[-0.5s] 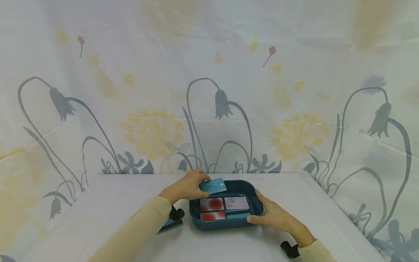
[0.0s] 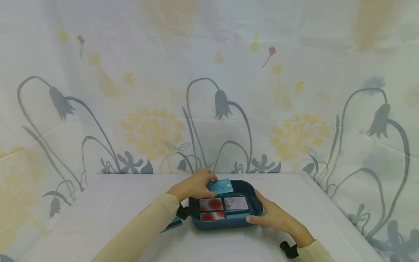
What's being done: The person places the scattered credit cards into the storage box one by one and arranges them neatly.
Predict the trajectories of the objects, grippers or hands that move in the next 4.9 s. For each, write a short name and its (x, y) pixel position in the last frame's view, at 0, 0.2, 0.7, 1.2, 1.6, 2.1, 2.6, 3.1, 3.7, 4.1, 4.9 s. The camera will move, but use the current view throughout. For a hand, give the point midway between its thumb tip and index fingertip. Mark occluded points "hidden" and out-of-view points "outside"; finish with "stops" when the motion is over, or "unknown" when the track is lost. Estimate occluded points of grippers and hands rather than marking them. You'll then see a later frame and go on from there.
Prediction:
teal credit card with VIP lettering: (220, 187) (222, 186) (229, 189) (233, 194) (236, 196) (237, 199) (237, 201) stops
left hand: (219, 186) (220, 186) (228, 189) (231, 193) (234, 196) (234, 199) (235, 202) (235, 202) (235, 203) (235, 201) (228, 190)

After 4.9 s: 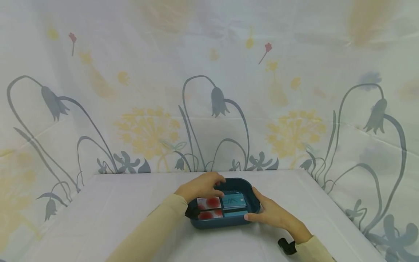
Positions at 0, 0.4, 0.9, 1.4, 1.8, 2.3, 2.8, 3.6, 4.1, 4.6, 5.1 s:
left hand: (226, 189) (219, 193) (205, 200) (190, 205) (180, 211) (173, 217) (170, 219) (168, 220) (165, 222) stops

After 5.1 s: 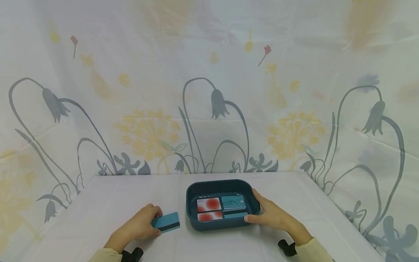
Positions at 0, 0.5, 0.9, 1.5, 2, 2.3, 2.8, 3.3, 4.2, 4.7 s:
teal credit card with black stripe: (166, 223) (168, 224) (168, 225) (168, 225) (166, 219) (166, 216) (167, 201) (178, 195) (198, 193) (204, 195)
left hand: (164, 224) (167, 225) (168, 226) (167, 226) (167, 222) (166, 218) (167, 203) (178, 196) (197, 194) (204, 196)

